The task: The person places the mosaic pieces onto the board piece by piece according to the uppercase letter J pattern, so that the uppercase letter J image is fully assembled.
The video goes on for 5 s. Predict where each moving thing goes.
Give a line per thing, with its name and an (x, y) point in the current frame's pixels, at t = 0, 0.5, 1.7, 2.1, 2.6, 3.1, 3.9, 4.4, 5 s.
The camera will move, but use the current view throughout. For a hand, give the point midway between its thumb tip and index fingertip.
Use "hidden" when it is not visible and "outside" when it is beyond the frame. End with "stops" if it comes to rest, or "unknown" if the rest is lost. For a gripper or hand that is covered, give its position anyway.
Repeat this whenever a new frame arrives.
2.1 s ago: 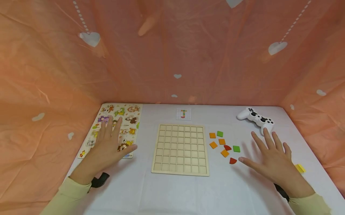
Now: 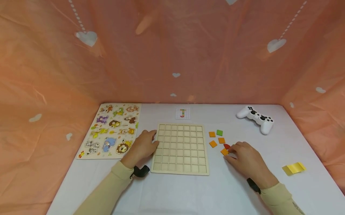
orange square tile: (225, 152) (224, 152) (185, 136) (175, 133) stops
right hand: (226, 155) (224, 155) (184, 136) (174, 134) (172, 134) (172, 134) (216, 135) (220, 140) (218, 141)

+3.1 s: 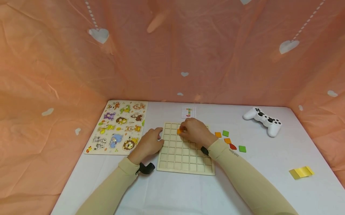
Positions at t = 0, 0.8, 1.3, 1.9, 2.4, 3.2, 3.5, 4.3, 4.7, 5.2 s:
orange square tile: (227, 140) (227, 140) (228, 140) (228, 140) (226, 138) (198, 133) (195, 132) stops
right hand: (178, 133) (222, 135) (226, 141) (224, 141) (224, 140) (196, 134) (191, 133) stops

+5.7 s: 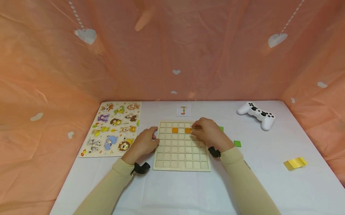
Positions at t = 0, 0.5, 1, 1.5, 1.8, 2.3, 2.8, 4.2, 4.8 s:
green square tile: (237, 143) (237, 143) (237, 143) (238, 143) (238, 143) (237, 143) (217, 134) (181, 130) (181, 130)
right hand: (190, 131) (220, 136) (236, 144) (236, 145) (236, 145) (234, 144) (215, 135) (179, 130) (181, 130)

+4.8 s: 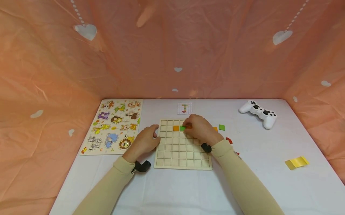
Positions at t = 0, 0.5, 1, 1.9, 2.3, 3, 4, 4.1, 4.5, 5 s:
orange square tile: (216, 139) (216, 139) (216, 139) (216, 138) (216, 137) (215, 137) (183, 134) stops
right hand: (182, 129) (202, 130) (214, 134) (214, 139) (216, 139) (214, 138) (182, 135) stops

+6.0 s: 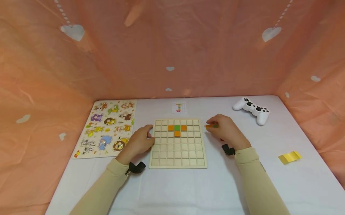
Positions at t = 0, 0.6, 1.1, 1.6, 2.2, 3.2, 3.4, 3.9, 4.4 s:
green square tile: (216, 125) (216, 124) (216, 125) (215, 125) (204, 127) (182, 135) (180, 137) (177, 140) (177, 140)
right hand: (205, 127) (214, 125) (214, 126) (213, 126) (202, 127) (180, 136) (177, 139) (174, 141) (174, 140)

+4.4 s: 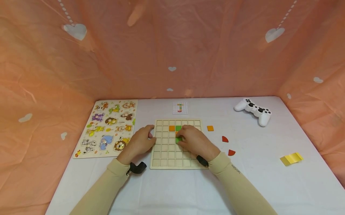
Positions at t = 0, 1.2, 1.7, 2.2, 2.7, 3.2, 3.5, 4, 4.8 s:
orange square tile: (210, 128) hidden (210, 128) (210, 128) (210, 128) (201, 130) (191, 135) (180, 144) (178, 147)
right hand: (175, 141) (196, 131) (208, 128) (207, 129) (208, 130) (199, 131) (189, 136) (177, 146) (176, 148)

